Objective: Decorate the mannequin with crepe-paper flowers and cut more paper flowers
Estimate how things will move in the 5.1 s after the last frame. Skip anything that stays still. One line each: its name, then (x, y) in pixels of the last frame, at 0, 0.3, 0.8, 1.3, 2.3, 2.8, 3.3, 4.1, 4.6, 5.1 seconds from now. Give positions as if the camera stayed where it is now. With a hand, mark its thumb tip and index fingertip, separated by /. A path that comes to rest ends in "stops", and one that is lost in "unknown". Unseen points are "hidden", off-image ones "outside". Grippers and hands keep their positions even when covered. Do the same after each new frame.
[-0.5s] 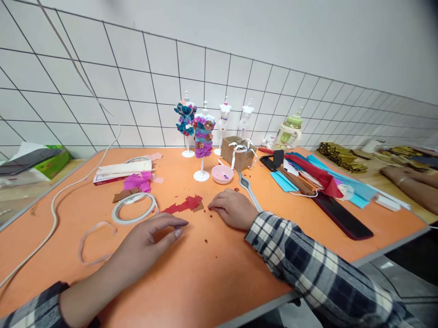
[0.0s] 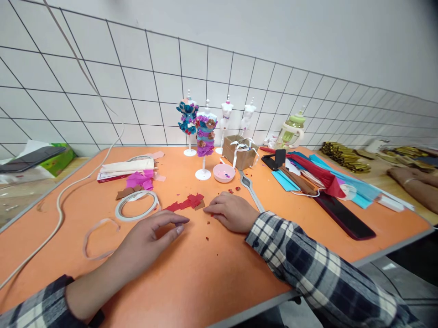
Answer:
small metal scissors: (226, 208) (226, 208) (226, 208) (226, 208) (226, 208) (226, 208) (226, 208) (211, 203) (214, 197) (212, 198)
magenta crepe paper piece: (140, 179) (140, 179) (140, 179) (140, 179) (140, 179) (140, 179) (140, 179) (123, 178) (95, 163) (139, 181)
left hand: (187, 226)/(188, 224) (188, 226)/(188, 225) (185, 226)/(188, 225) (188, 226)/(192, 228) (188, 222)/(189, 231) (180, 220)/(185, 224) (126, 186)/(130, 183) (121, 173)/(121, 175) (98, 167)/(94, 155) (137, 184)/(138, 162)
right hand: (213, 214)/(203, 212) (211, 217)/(205, 219) (208, 243)/(208, 242) (242, 164)/(237, 165) (256, 143)/(250, 137) (226, 177)/(222, 176) (236, 210)/(229, 212) (216, 213)/(214, 208) (216, 207)/(213, 203) (208, 211)/(208, 206)

